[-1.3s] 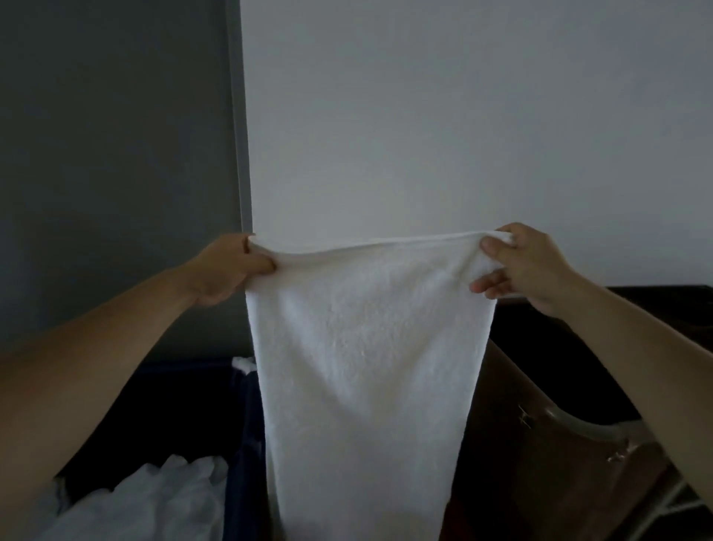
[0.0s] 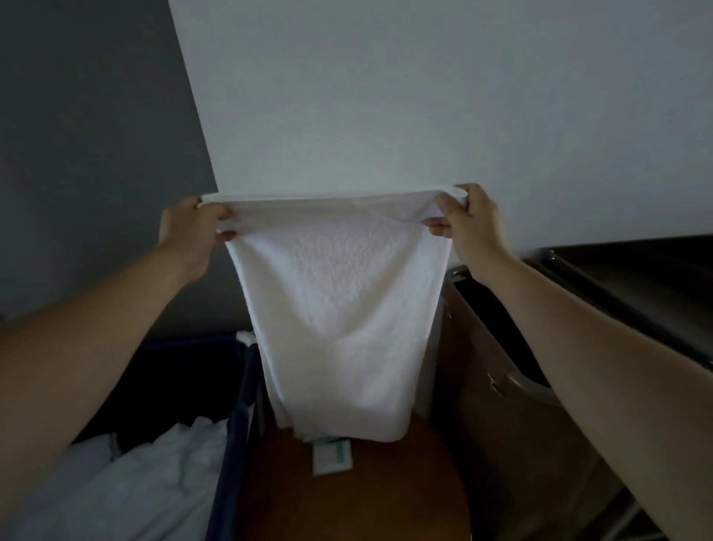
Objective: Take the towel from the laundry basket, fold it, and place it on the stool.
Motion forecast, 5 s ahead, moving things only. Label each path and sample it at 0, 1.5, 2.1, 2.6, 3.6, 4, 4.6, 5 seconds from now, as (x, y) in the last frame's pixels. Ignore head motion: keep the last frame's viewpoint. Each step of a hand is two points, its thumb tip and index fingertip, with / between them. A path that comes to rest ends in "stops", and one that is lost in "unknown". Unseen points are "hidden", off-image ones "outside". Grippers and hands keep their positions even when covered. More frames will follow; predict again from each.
white towel: (340, 312) outside outside outside (357, 528) stops
left hand: (229, 213)/(228, 207) (257, 461)/(259, 466) (296, 517)/(266, 520) (305, 536)/outside (303, 521)/(283, 530) (297, 540)/outside outside outside
right hand: (441, 195)/(444, 195) (413, 442)/(417, 451) (402, 482)/(415, 488) (384, 527)/(401, 527) (393, 507)/(415, 503) (419, 505)/(435, 530) (435, 537)/outside outside

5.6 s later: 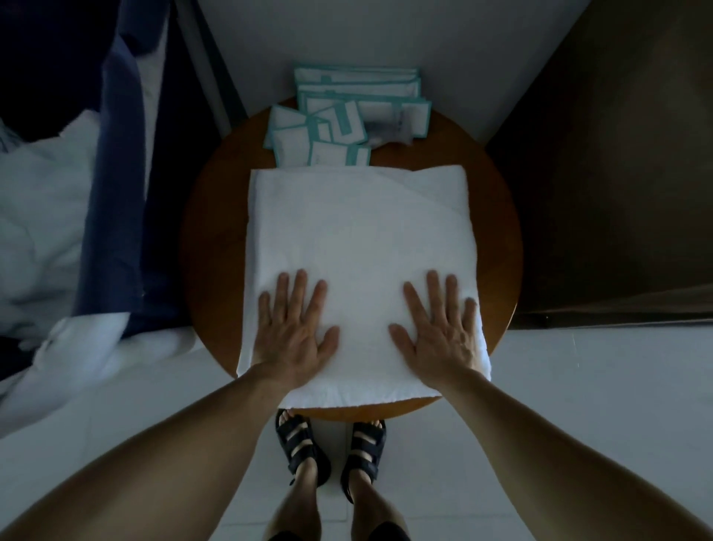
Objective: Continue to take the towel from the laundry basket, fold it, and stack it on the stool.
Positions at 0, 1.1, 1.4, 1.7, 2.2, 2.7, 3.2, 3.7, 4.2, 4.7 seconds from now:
white towel: (362, 284) (345, 219) stops
white towel: hidden (53, 230) (53, 230) (20, 215) outside hidden hidden hidden hidden hidden
left hand: (334, 326)/(317, 280) outside outside outside outside unknown
right hand: (395, 322)/(414, 280) (29, 228)/(7, 154) (88, 256)/(67, 210) (62, 223)/(56, 201) unknown

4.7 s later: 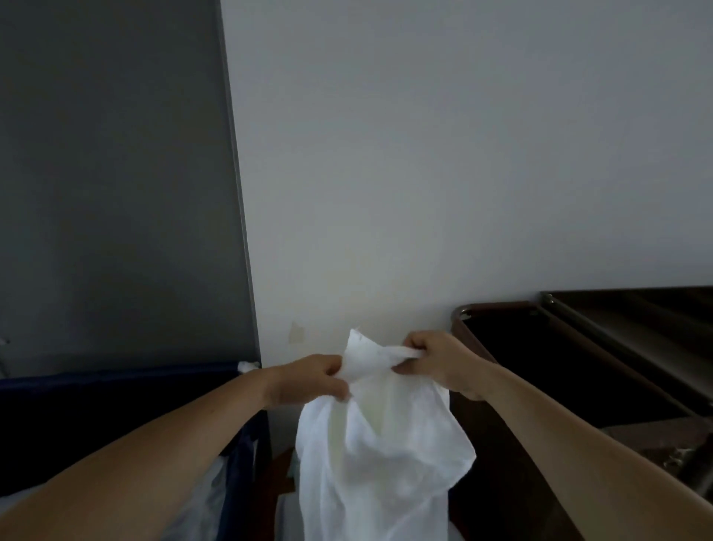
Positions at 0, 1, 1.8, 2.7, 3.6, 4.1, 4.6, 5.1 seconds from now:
white towel: (379, 457) (378, 425) (377, 420) (380, 401) (399, 312) (382, 363) (395, 380) (391, 400)
left hand: (353, 391)/(363, 380) (382, 297)/(375, 312) (388, 296)/(386, 309) (402, 277)/(396, 292) (340, 72)/(344, 98) (342, 151)/(352, 164) (301, 167)/(301, 186) (268, 197)/(267, 216)
right hand: (389, 369)/(401, 367) (424, 287)/(438, 310) (396, 292)/(391, 309) (399, 291)/(415, 287) (447, 197)/(451, 223) (453, 338)/(464, 346) (460, 359)/(469, 364) (478, 356)/(472, 358)

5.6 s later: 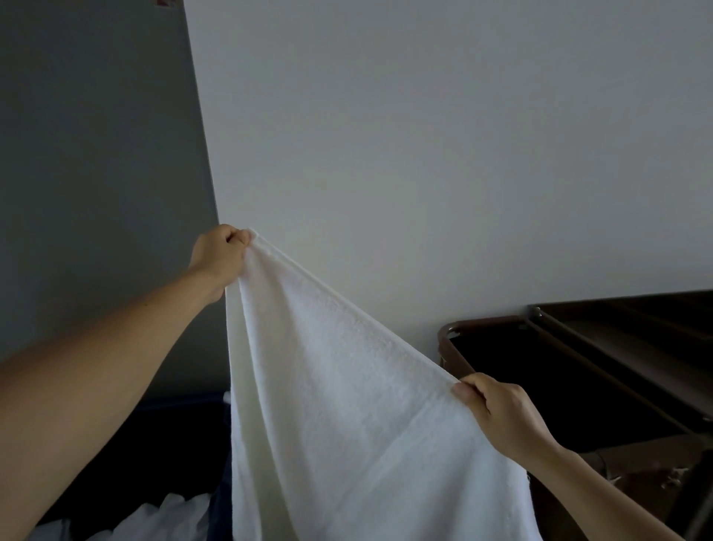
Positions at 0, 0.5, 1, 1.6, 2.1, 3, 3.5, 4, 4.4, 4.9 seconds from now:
white towel: (362, 435) (386, 458) (358, 443) (345, 418) (343, 423) (357, 480) (370, 492) (363, 496) (348, 421) (344, 397)
left hand: (245, 229)/(244, 250) (351, 335)/(377, 341) (341, 299)/(336, 309) (333, 252)/(324, 274) (309, 251)/(305, 269) (319, 342)/(305, 324) (390, 364)/(392, 355) (383, 383)/(383, 366) (337, 259)/(343, 248) (288, 211)/(290, 196)
right hand: (456, 387)/(454, 396) (384, 340)/(384, 346) (399, 347)/(402, 349) (422, 397)/(416, 379) (453, 409)/(458, 428) (444, 378)/(443, 376) (409, 371)/(399, 358) (406, 378)/(388, 344) (424, 405)/(422, 377) (424, 396)/(425, 399)

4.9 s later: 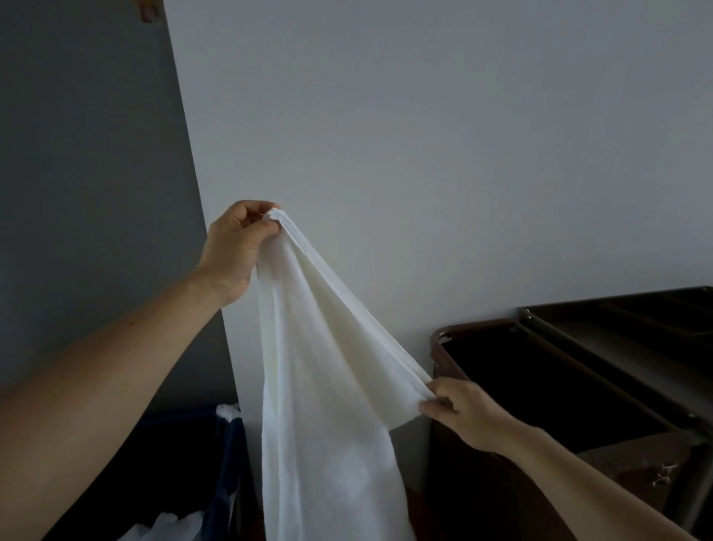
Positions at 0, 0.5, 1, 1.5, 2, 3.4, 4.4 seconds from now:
white towel: (334, 407) (327, 379) (336, 383) (340, 382) (346, 375) (350, 359) outside
left hand: (275, 223)/(277, 208) (194, 287)/(204, 278) (218, 271)/(220, 270) (225, 246)/(234, 242) (223, 248)/(228, 243) (250, 241)/(252, 232) outside
right hand: (416, 404)/(417, 406) (392, 224)/(423, 238) (426, 226)/(430, 205) (447, 218)/(452, 228) (452, 207)/(461, 215) (428, 220)/(435, 227) outside

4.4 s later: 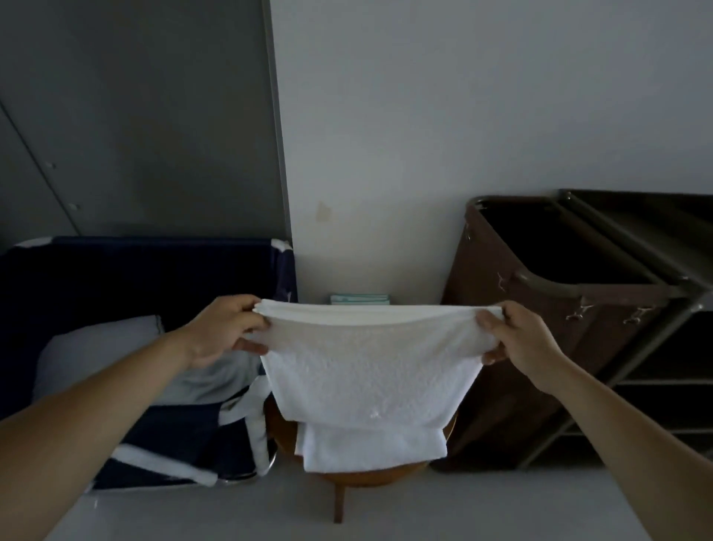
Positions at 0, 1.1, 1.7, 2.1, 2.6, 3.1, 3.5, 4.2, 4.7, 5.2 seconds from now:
white towel: (373, 368) (371, 373) (369, 372) (368, 387) (367, 384) (372, 388) (372, 380) (371, 379) (361, 353) (361, 353)
left hand: (267, 326)/(277, 320) (322, 342)/(323, 345) (323, 340)/(310, 335) (318, 388)/(301, 402) (317, 391)/(306, 405) (320, 405)/(306, 421) (316, 388)/(308, 401) (354, 389)/(345, 367) (345, 358)/(338, 340) (201, 311)/(187, 295)
right hand: (478, 313)/(480, 321) (412, 353)/(416, 359) (413, 354)/(421, 358) (417, 386)/(426, 392) (415, 395)/(426, 403) (423, 402)/(437, 402) (426, 395)/(435, 405) (383, 390)/(391, 368) (368, 369)/(375, 354) (232, 301)/(238, 280)

